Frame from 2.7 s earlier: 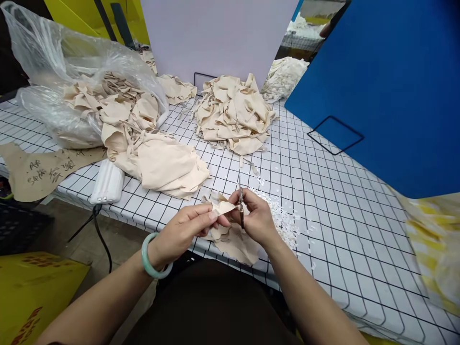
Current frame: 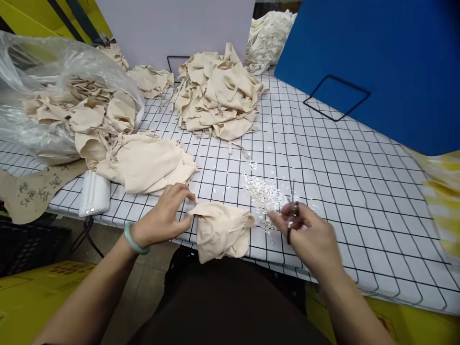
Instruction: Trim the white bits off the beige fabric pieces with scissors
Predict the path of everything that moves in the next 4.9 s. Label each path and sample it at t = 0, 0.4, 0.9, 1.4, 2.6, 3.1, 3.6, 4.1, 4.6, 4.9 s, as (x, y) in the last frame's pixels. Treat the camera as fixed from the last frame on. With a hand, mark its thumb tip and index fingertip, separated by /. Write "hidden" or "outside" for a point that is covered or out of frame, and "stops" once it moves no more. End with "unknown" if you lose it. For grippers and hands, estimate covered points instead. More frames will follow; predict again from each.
metal scissors: (293, 211) (232, 191) (219, 183) (225, 203) (235, 219) (288, 207) (231, 195) (228, 134) (194, 163) (179, 168)
beige fabric piece: (221, 230) (216, 234) (212, 236) (208, 236) (224, 243) (216, 231) (204, 218) (210, 82) hidden hidden
beige fabric piece: (152, 163) (152, 163) (152, 163) (152, 163) (152, 163) (152, 163) (152, 163) (152, 163) (162, 166) (144, 161)
left hand: (189, 213)/(196, 203) (194, 200)/(196, 201) (198, 207)/(205, 221) (197, 194)/(209, 210) (220, 210)/(227, 225) (214, 195)/(210, 206) (198, 212)/(213, 207) (238, 137)/(237, 129) (146, 161)/(142, 150) (155, 171)/(161, 172)
right hand: (265, 214)/(279, 218) (207, 205)/(214, 201) (197, 206)/(205, 199) (207, 219)/(220, 216) (218, 229)/(247, 240) (265, 218)/(286, 213) (215, 208)/(219, 201) (226, 147)/(226, 145) (185, 172)/(194, 161) (163, 170)/(177, 166)

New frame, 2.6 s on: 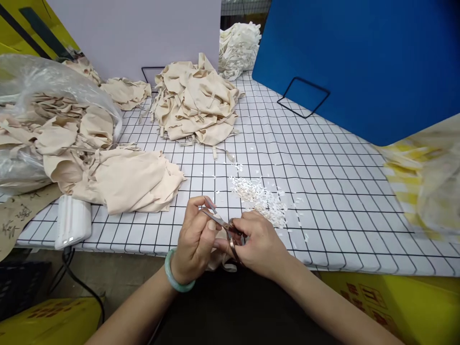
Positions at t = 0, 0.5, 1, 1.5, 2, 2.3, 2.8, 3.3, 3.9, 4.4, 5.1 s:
metal scissors: (228, 227) (277, 206) (220, 204) (211, 143) (181, 174) (165, 182) (183, 202) (175, 203) (196, 199) (182, 230) (242, 238)
beige fabric piece: (218, 255) (210, 242) (196, 231) (186, 94) hidden hidden hidden hidden hidden hidden hidden
beige fabric piece: (135, 179) (135, 179) (135, 179) (135, 179) (148, 181) (127, 179) (144, 184) (142, 190) (141, 194) (146, 201) (170, 202)
left hand: (210, 221)/(219, 235) (203, 206)/(201, 218) (189, 227)/(203, 219) (220, 144)/(219, 137) (129, 179)/(124, 167) (140, 187)/(146, 188) (152, 216)/(155, 211) (161, 231)/(149, 244) (162, 236)/(179, 237) (143, 249)/(157, 250) (218, 229)/(229, 245)
right hand: (211, 241)/(241, 246) (257, 220)/(275, 212) (205, 219)/(209, 212) (211, 155)/(210, 153) (173, 184)/(180, 172) (148, 186)/(163, 180) (173, 212)/(177, 199) (159, 218)/(171, 204) (172, 213)/(185, 206) (155, 248)/(176, 232) (231, 258)/(247, 253)

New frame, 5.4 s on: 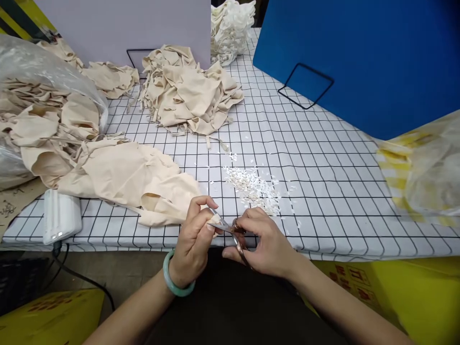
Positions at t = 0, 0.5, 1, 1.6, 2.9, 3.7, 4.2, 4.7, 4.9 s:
metal scissors: (233, 230) (231, 229) (252, 225) (214, 221) (220, 196) (197, 221) (229, 220) (231, 222) (233, 221)
beige fabric piece: (161, 193) (162, 191) (175, 190) (174, 205) (190, 215) (195, 245) (197, 220) (192, 212) (192, 210)
left hand: (211, 219)/(221, 235) (212, 221)/(224, 238) (229, 210)/(235, 227) (145, 222)/(152, 219) (180, 226)/(210, 235) (171, 208)/(188, 222) (208, 212)/(218, 232) (215, 217)/(227, 238) (217, 217)/(229, 233)
right hand: (220, 249)/(242, 245) (218, 245)/(240, 246) (237, 229)/(255, 239) (199, 228)/(204, 217) (192, 200)/(206, 199) (173, 232)/(188, 222) (212, 240)/(237, 234) (216, 240)/(243, 237) (218, 235)/(244, 237)

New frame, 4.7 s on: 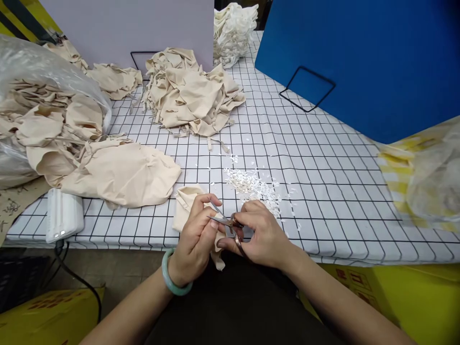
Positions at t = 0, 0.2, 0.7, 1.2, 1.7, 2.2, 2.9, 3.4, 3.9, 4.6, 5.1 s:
metal scissors: (231, 223) (233, 223) (265, 211) (207, 217) (188, 128) (205, 206) (233, 209) (227, 211) (192, 190) (221, 188) (224, 216)
beige fabric piece: (193, 213) (193, 212) (202, 208) (198, 213) (178, 86) hidden hidden hidden hidden hidden hidden
beige fabric piece: (132, 172) (132, 172) (132, 172) (132, 172) (132, 172) (165, 206) (177, 210) (184, 218) (176, 220) (185, 208) (197, 219)
left hand: (215, 218)/(227, 239) (217, 218)/(229, 234) (240, 209)/(244, 226) (194, 213)/(197, 217) (200, 183)/(206, 182) (119, 201)/(124, 176) (142, 180)/(143, 180) (148, 200)/(163, 192) (162, 194)/(167, 196) (194, 218)/(204, 224) (197, 219)/(209, 227)
right hand: (216, 241)/(243, 239) (218, 236)/(244, 239) (252, 215)/(267, 224) (200, 221)/(202, 219) (180, 136)/(186, 127) (190, 218)/(196, 213) (213, 217)/(226, 209) (207, 217)/(218, 211) (178, 202)/(172, 188) (204, 197)/(205, 194) (196, 226)/(205, 224)

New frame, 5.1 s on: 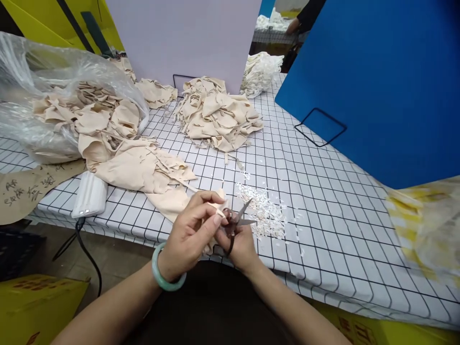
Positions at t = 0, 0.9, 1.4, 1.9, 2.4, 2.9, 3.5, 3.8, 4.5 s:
metal scissors: (236, 221) (243, 231) (243, 231) (253, 234) (281, 239) (235, 209) (242, 196) (234, 210) (234, 230)
beige fabric piece: (213, 218) (220, 214) (218, 212) (215, 214) (217, 216) (214, 227) (211, 223) (210, 225) (216, 244)
left hand: (219, 215)/(226, 225) (229, 220)/(232, 231) (232, 222)/(237, 232) (246, 221)/(250, 232) (257, 237)/(254, 247) (203, 194)/(206, 200) (218, 209)/(223, 220) (212, 213)/(219, 226) (224, 222)/(224, 238)
right hand: (210, 225)/(217, 226) (227, 248)/(249, 249) (226, 245)/(249, 249) (239, 239)/(261, 251) (260, 232)/(269, 234) (223, 211)/(224, 202) (216, 199)/(223, 198) (211, 216)/(218, 214) (216, 246)/(241, 247)

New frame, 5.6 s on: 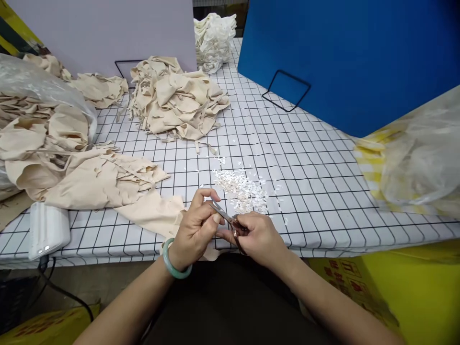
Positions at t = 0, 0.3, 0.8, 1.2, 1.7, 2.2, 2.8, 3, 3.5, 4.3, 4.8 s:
metal scissors: (232, 221) (257, 197) (209, 230) (265, 162) (199, 141) (195, 192) (185, 208) (194, 197) (182, 205) (210, 219) (221, 226)
beige fabric piece: (207, 244) (206, 242) (195, 244) (217, 226) (179, 110) stops
beige fabric piece: (155, 213) (155, 213) (155, 213) (155, 213) (155, 213) (180, 216) (178, 219) (182, 222) (177, 219) (181, 212) (182, 212)
left hand: (220, 214)/(224, 227) (214, 214)/(215, 232) (187, 261)/(185, 234) (193, 204)/(196, 214) (156, 144)/(160, 142) (152, 196)/(164, 192) (173, 242)/(160, 255) (191, 261)/(187, 261) (163, 233)/(167, 227) (186, 214)/(198, 229) (199, 220)/(210, 231)
right hand: (215, 231)/(245, 241) (242, 211)/(261, 210) (207, 237)/(208, 237) (231, 185)/(241, 182) (188, 151)/(199, 146) (196, 205)/(200, 203) (174, 219)/(183, 211) (175, 209)/(184, 206) (167, 214)/(173, 209) (191, 239)/(201, 228) (207, 247)/(230, 240)

